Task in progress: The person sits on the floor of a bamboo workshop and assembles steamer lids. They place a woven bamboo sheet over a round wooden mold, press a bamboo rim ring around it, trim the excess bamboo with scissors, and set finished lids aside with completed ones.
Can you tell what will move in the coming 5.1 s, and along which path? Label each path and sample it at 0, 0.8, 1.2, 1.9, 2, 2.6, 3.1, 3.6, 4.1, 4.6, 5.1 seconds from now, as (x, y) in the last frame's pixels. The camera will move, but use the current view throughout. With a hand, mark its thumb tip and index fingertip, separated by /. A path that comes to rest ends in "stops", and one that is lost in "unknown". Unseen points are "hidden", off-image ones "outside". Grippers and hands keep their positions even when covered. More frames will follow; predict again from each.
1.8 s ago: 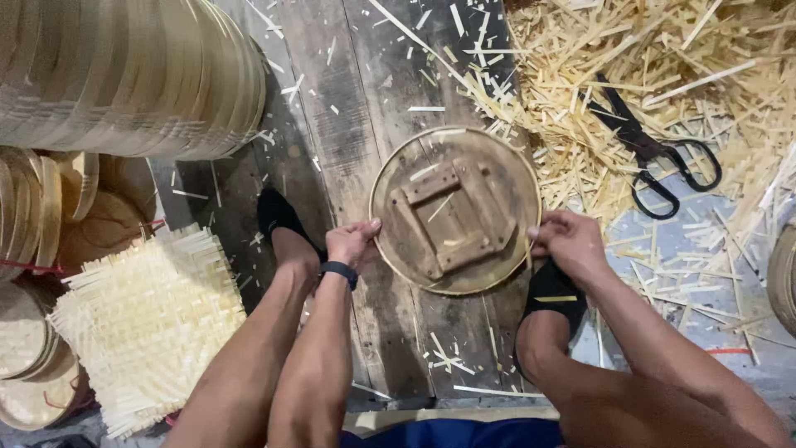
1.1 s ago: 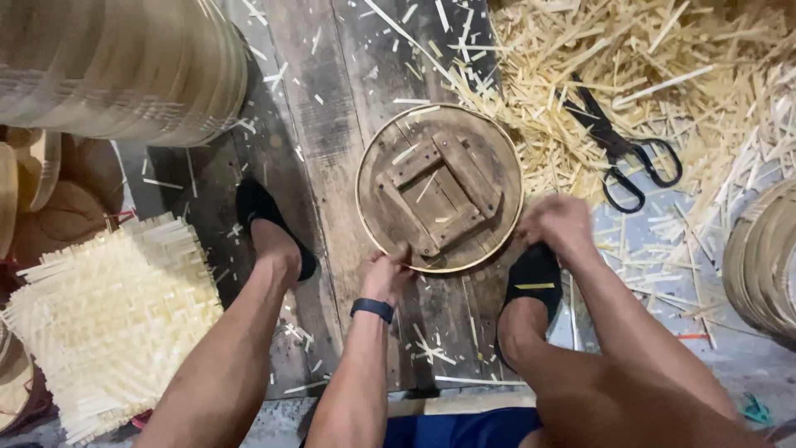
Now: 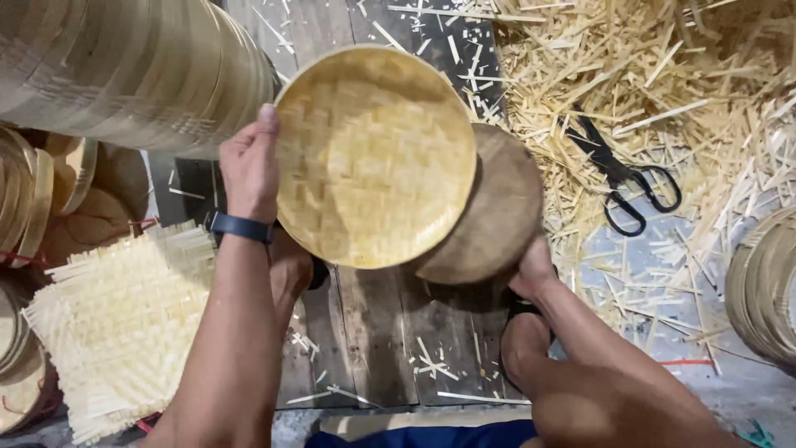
round wooden mold: (488, 209) (460, 201) (448, 197) stops
round woven bamboo lid: (371, 157) (438, 184) (363, 36) hidden hidden hidden hidden hidden hidden hidden hidden
tall stack of bamboo lids: (131, 77) (131, 77) (131, 77) (131, 77) (131, 77) (131, 77) (100, 101) (124, 87) outside outside outside
left hand: (263, 108)/(282, 140) (473, 277)/(482, 248) (284, 160)/(302, 129) (30, 64)/(12, 20) (38, 71)/(18, 25) (227, 198)/(150, 147) (184, 190)/(208, 182) (218, 171)/(241, 157) (279, 36)/(265, 77) outside outside
right hand: (532, 211)/(493, 207) (578, 232)/(563, 237) (533, 266)/(537, 249) (532, 263)/(534, 251) (531, 264)/(533, 253) (553, 222)/(555, 207) (386, 68)/(386, 38) (371, 58)/(379, 25) (381, 58)/(389, 28) (387, 69)/(397, 30) (392, 59)/(399, 25)

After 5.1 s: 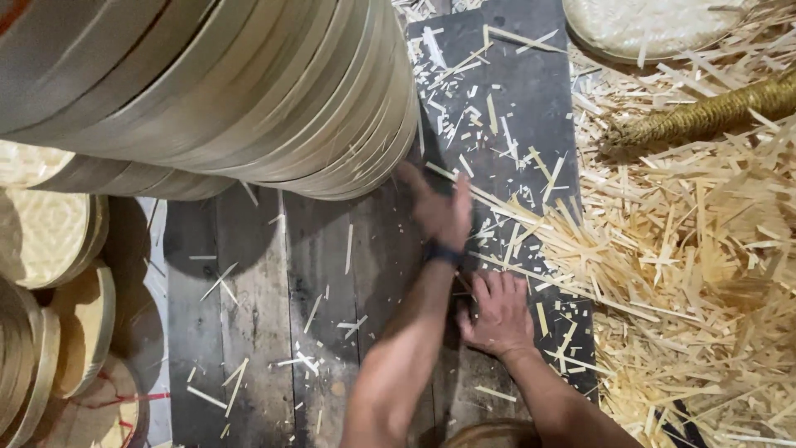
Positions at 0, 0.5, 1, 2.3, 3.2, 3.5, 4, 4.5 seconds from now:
tall stack of bamboo lids: (236, 93) (266, 93) (356, 95) stops
square woven bamboo sheet: outside outside outside outside outside outside outside (495, 445)
left hand: (467, 173)/(396, 167) (402, 169)/(328, 194) (402, 178)/(334, 171) outside outside outside outside outside
right hand: (462, 315)/(476, 278) (464, 310)/(475, 276) (475, 301)/(484, 268) outside outside outside outside outside

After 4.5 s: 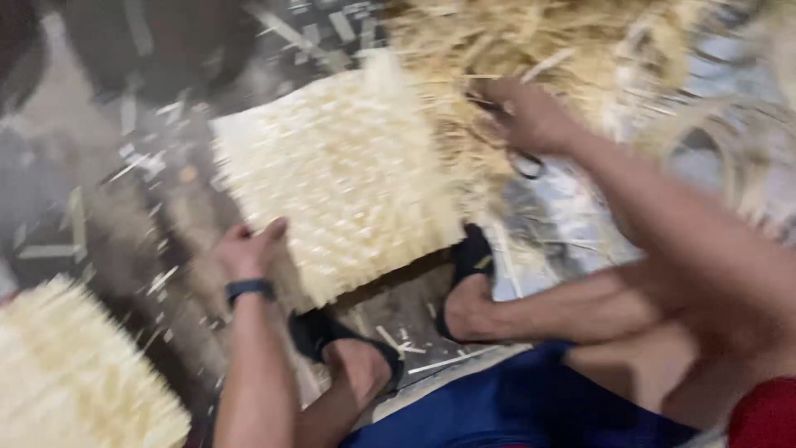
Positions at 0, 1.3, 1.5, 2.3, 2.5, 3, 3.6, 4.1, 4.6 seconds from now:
square woven bamboo sheet: (338, 180) (293, 168) (300, 172) (337, 196) stops
bamboo rim ring: hidden outside outside outside (461, 95) (353, 168) (323, 188) (331, 197) (333, 195)
left hand: (280, 223)/(256, 235) (245, 182)/(226, 199) unknown
right hand: (486, 123)/(481, 87) (748, 81)/(765, 83) outside (690, 119)/(693, 120) (466, 229)/(463, 222) (448, 68)/(424, 107) (396, 134)/(395, 122) (397, 148)/(401, 138) (394, 147)/(402, 142)

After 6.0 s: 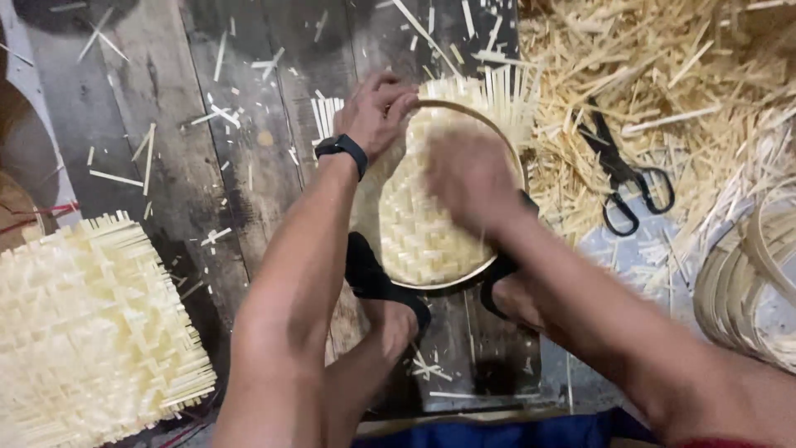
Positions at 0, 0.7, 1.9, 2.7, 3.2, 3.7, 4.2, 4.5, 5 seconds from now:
round wooden mold: hidden hidden hidden (442, 225) (429, 215) (436, 205) (435, 215) (438, 222) (415, 214)
square woven bamboo sheet: (435, 193) (435, 208) (399, 232) (442, 225) (431, 216) (439, 205) (438, 218) (438, 224) (415, 217)
bamboo rim ring: (438, 194) (436, 209) (400, 233) (442, 225) (429, 215) (436, 205) (435, 215) (438, 222) (415, 214)
large black scissors: (618, 171) (618, 171) (618, 171) (618, 171) (601, 211) (544, 180) (525, 170) (541, 181) (552, 173)
left hand: (414, 103)/(414, 95) (401, 108)/(395, 118) (298, 193)/(316, 196) (352, 184)/(335, 170) (479, 185)/(395, 173) (496, 213)/(455, 158) (489, 240)/(466, 175) (482, 260)/(486, 191) (488, 205)/(424, 186)
right hand: (425, 192)/(422, 167) (491, 115)/(491, 152) (517, 204)/(501, 211) (587, 210)/(572, 197) (594, 254)/(609, 238) (551, 207)/(585, 203) (540, 203)/(571, 188) (558, 200)/(582, 193) (562, 197)/(592, 190)

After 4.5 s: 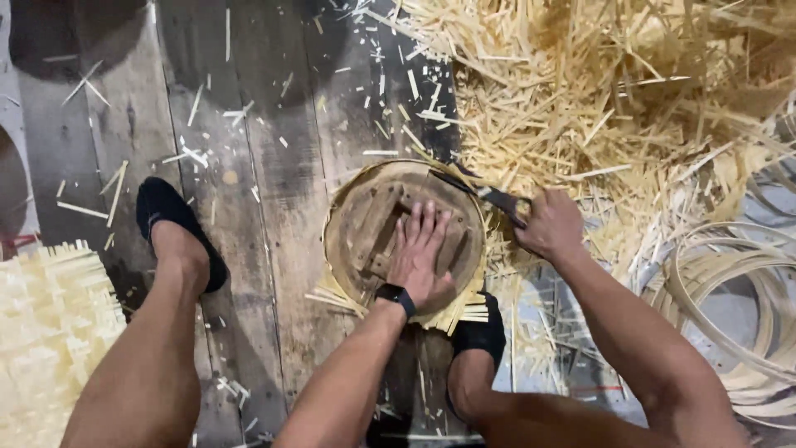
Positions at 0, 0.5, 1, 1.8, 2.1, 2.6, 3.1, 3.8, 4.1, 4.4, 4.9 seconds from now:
round wooden mold: (405, 239) (386, 235) (389, 240) (400, 232) (401, 242) (392, 233) (399, 231) (387, 240) (391, 233) (384, 237) (395, 239)
square woven bamboo sheet: (405, 241) (386, 237) (388, 242) (398, 235) (399, 244) (389, 233) (396, 231) (387, 240) (391, 233) (384, 237) (395, 239)
bamboo rim ring: (405, 239) (386, 235) (389, 240) (400, 232) (401, 242) (392, 233) (399, 231) (387, 240) (391, 233) (384, 237) (395, 239)
large black scissors: (500, 199) (507, 191) (496, 195) (512, 185) (476, 187) (484, 191) (486, 187) (473, 189) (459, 175) (490, 191) (489, 194)
left hand: (447, 271)/(444, 206) (448, 220)/(392, 208) (455, 261)/(417, 216) (435, 296)/(434, 237) (435, 298)/(435, 241) (462, 235)/(395, 193) (448, 258)/(412, 197) (421, 287)/(430, 212) (416, 285)/(436, 220) (432, 262)/(401, 210) (448, 287)/(413, 224)
right hand: (514, 214)/(536, 207) (517, 211)/(543, 203) (511, 217)/(530, 201) (525, 209)/(543, 203) (500, 212)/(522, 188) (492, 216)/(526, 194) (493, 210)/(520, 196) (497, 204)/(517, 202) (493, 198)/(507, 194) (509, 210)/(523, 197) (511, 215)/(528, 197)

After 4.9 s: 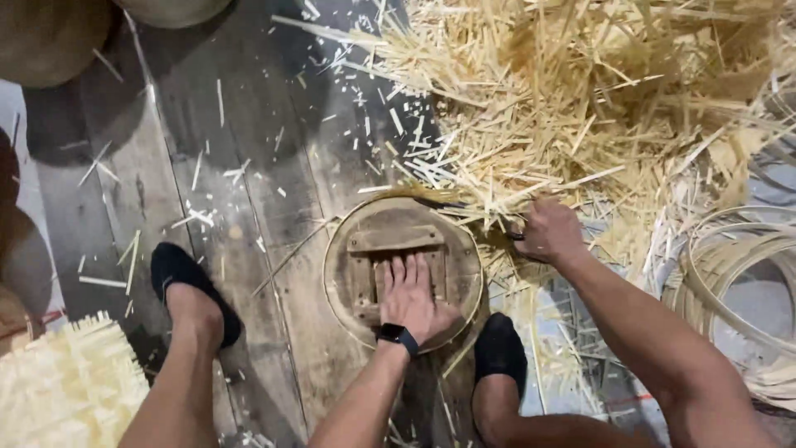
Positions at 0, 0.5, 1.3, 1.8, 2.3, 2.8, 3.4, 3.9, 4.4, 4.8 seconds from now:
round wooden mold: (402, 271) (406, 276) (402, 284) (403, 272) (402, 271) (406, 268) (415, 274) (407, 270) (392, 274) (404, 251)
square woven bamboo sheet: (402, 271) (406, 276) (402, 284) (403, 272) (402, 271) (406, 268) (415, 274) (407, 270) (392, 274) (404, 251)
bamboo rim ring: (402, 271) (406, 276) (402, 284) (403, 272) (402, 271) (406, 268) (415, 274) (405, 269) (392, 274) (404, 251)
large black scissors: (488, 218) (488, 218) (452, 208) (574, 172) (590, 196) (610, 246) (589, 274) stops
left hand: (458, 313)/(417, 255) (435, 324)/(425, 259) (402, 352)/(427, 283) (393, 337)/(428, 284) (420, 312)/(411, 290) (433, 296)/(415, 283) (437, 183)/(421, 181) (441, 201)/(419, 191) (342, 221)/(337, 222) (344, 295)/(342, 292)
right hand: (511, 235)/(525, 216) (506, 228)/(525, 212) (493, 217)/(508, 203) (586, 204)/(606, 200) (599, 211)/(618, 212) (614, 278)/(624, 277) (480, 244)/(484, 242) (469, 247)/(472, 248) (471, 275)/(474, 278) (477, 258)/(478, 258)

